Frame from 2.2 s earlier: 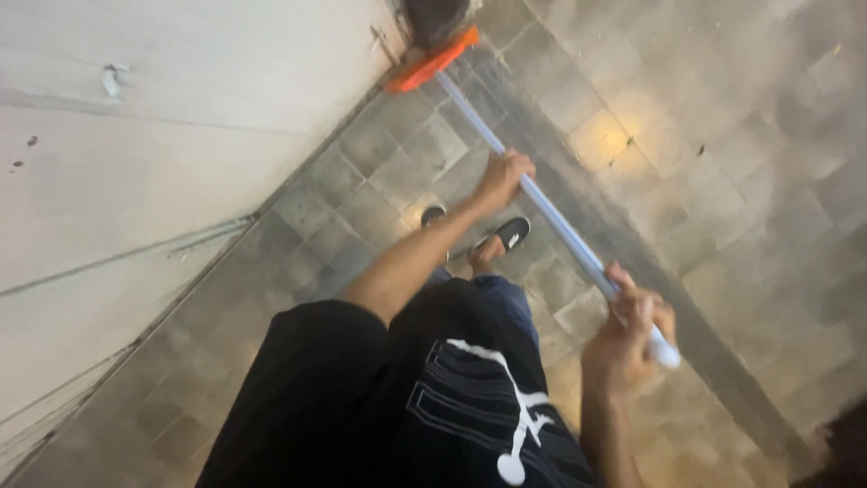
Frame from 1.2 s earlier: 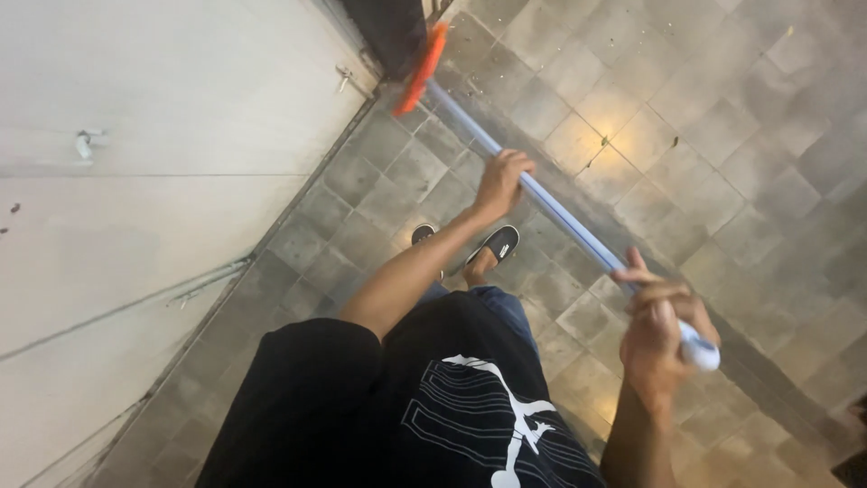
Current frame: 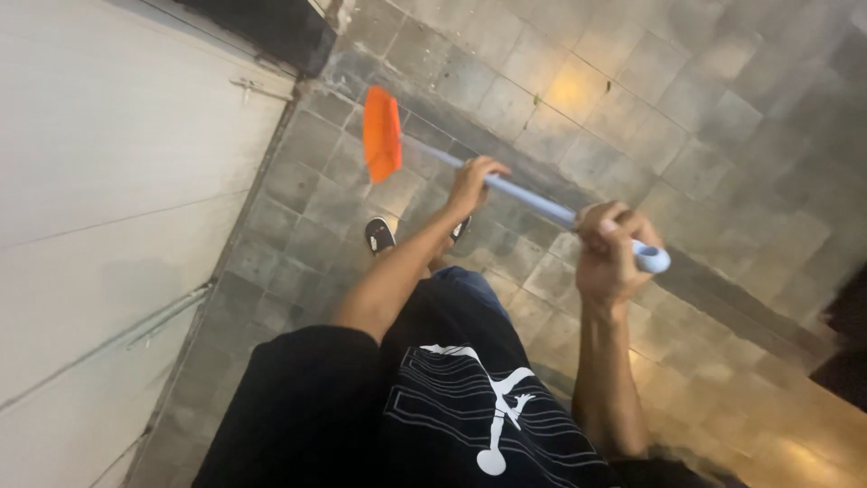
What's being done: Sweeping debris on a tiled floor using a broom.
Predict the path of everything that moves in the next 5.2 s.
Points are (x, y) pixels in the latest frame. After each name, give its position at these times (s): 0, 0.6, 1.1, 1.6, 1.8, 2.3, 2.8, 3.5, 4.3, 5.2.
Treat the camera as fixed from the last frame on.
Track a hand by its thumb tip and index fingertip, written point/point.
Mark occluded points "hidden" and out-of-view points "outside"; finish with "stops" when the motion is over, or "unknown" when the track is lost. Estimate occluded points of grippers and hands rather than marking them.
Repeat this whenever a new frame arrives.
orange broom with pale blue handle: (494, 182) (538, 143) (474, 66) (499, 1) (466, 6) (507, 4) outside outside outside outside
left hand: (489, 177)/(506, 171) (527, 143)/(544, 138) (467, 79)/(477, 75) (497, 38)/(510, 28) (464, 45)/(474, 37) (508, 42)/(519, 30) outside (196, 1)/outside (231, 16)/outside outside
right hand: (608, 229)/(612, 249) (758, 275)/(734, 298) (616, 80)/(610, 112) (749, 32)/(719, 71) (616, 6)/(603, 42) (754, 56)/(694, 110) outside outside outside outside

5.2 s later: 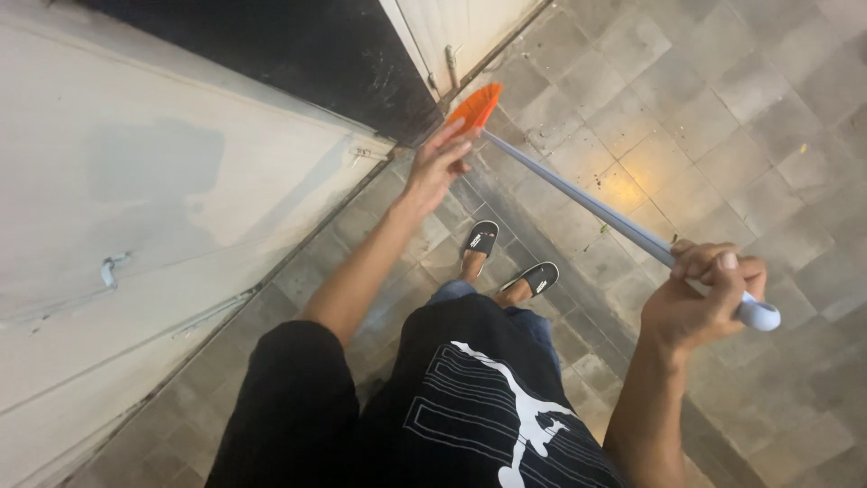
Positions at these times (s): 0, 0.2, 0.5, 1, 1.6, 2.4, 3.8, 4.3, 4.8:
orange broom with pale blue handle: (593, 206) (596, 209) (582, 209) (566, 213) (607, 187) (614, 169) (772, 236) (760, 247) (815, 274)
left hand: (467, 150)/(464, 124) (479, 147)/(483, 116) (498, 171)/(502, 144) (548, 217)/(555, 183) (581, 177)/(593, 172) (580, 168)/(602, 149) (713, 229)/(728, 230) (685, 237)/(706, 231) (735, 262)/(750, 265)
right hand: (729, 262)/(717, 281) (729, 265)/(714, 286) (699, 266)/(693, 278) (657, 267)/(641, 280) (705, 292)/(694, 291) (687, 263)/(690, 259) outside outside outside

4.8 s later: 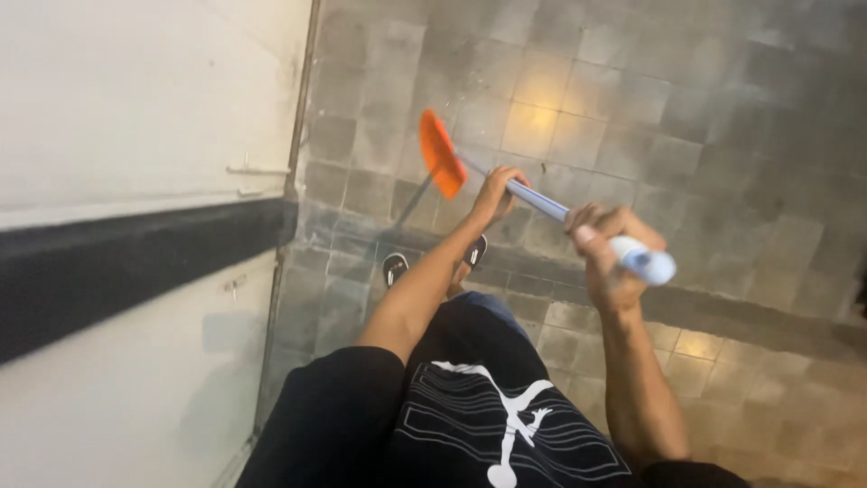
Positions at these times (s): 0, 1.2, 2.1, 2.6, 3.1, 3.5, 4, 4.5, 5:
orange broom with pale blue handle: (516, 188) (604, 187) (533, 86) (528, 223) (492, 308) (536, 245) (489, 349) (403, 397) (456, 415)
left hand: (515, 189)/(523, 185) (581, 182)/(594, 173) (498, 62)/(479, 66) (508, 177)/(497, 168) (504, 279)/(504, 280) (512, 277)/(495, 257) (448, 336)/(441, 320) (434, 439)/(421, 426) outside
right hand: (585, 232)/(597, 249) (643, 259)/(664, 283) (486, 130)/(469, 129) (527, 222)/(518, 222) (493, 304)/(492, 303) (537, 220)/(534, 215) (493, 306)/(490, 303) (407, 362)/(406, 360) (483, 335)/(477, 333)

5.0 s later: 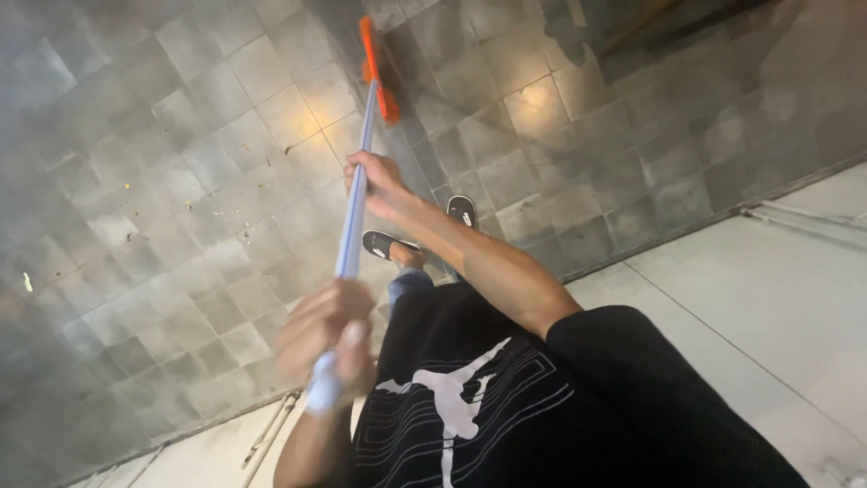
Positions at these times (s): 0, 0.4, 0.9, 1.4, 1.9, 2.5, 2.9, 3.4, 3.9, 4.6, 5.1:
orange broom with pale blue handle: (359, 186) (478, 197) (475, 247) (332, 298) (351, 265) (208, 285) (336, 176) (192, 166) (138, 147) (61, 235) (27, 283)
left hand: (355, 316)/(352, 340) (357, 275)/(362, 287) (419, 284)/(418, 288) outside/(227, 487) (245, 352)/(252, 361) (105, 462)/(125, 457) (210, 261)/(228, 265) (55, 232)/(98, 253) outside/(26, 304) outside outside
right hand: (350, 155)/(355, 161) (486, 171)/(486, 175) (490, 221)/(484, 224) (349, 235)/(356, 237) (381, 217)/(382, 222) (246, 225)/(253, 229) (376, 130)/(376, 129) (239, 142)/(243, 146) (215, 122)/(221, 126) (133, 198)/(141, 198) (128, 226)/(135, 229)

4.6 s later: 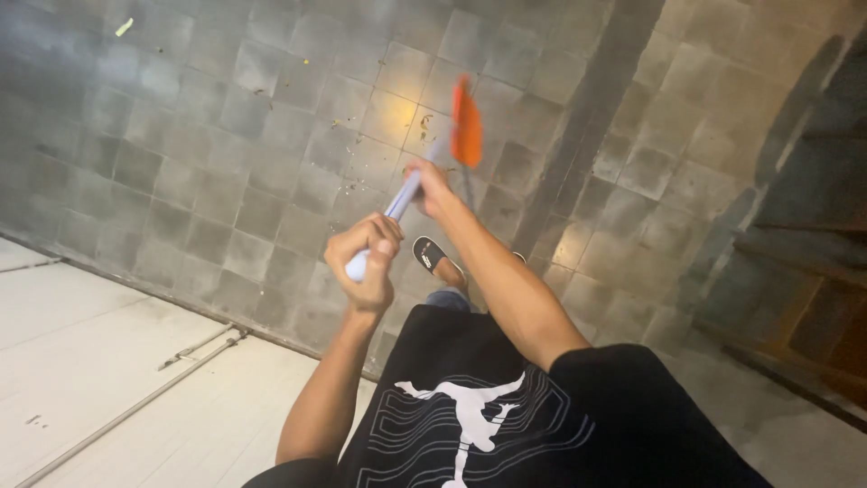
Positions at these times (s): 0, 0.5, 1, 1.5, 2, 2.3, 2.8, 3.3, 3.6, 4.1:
orange broom with pale blue handle: (410, 186) (385, 214) (335, 187) (320, 166) (348, 114) (320, 63) (285, 56) (280, 129) (302, 141) (358, 151)
left hand: (385, 238)/(382, 259) (243, 311)/(262, 324) (268, 216)/(270, 238) (215, 272)/(231, 287) (256, 99)/(274, 129) (296, 36)/(303, 58) (274, 42)/(281, 57) (293, 128)/(304, 122) (341, 143)/(335, 133) (391, 132)/(350, 126)
right hand: (409, 161)/(413, 166) (407, 190)/(408, 197) (355, 169)/(359, 173) (353, 142)/(357, 147) (367, 116)/(370, 116) (332, 78)/(341, 79) (299, 68)/(308, 71) (297, 149)/(243, 117) (302, 196)/(319, 181) outside

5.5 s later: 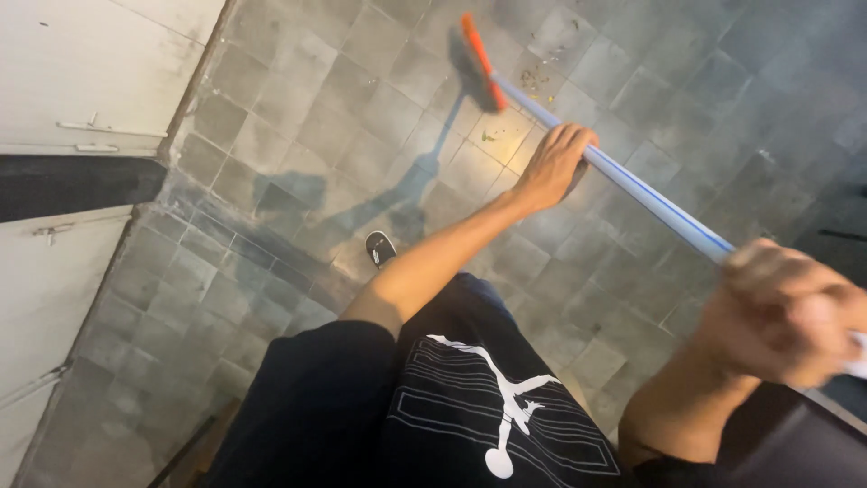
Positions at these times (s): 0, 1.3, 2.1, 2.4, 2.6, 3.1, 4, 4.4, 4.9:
orange broom with pale blue handle: (593, 155) (581, 165) (420, 80) (423, 16) (348, 20) (277, 60) outside outside outside
left hand: (583, 164)/(593, 145) (564, 173)/(574, 157) (439, 102)/(444, 90) (457, 56)/(462, 37) (383, 56)/(387, 36) (311, 91)/(312, 73) (338, 34)/(343, 15) outside outside
right hand: (811, 304)/(800, 319) (858, 277)/(834, 306) (475, 81)/(487, 121) (489, 49)/(508, 94) outside/(495, 45) (314, 36)/(326, 63) outside outside outside

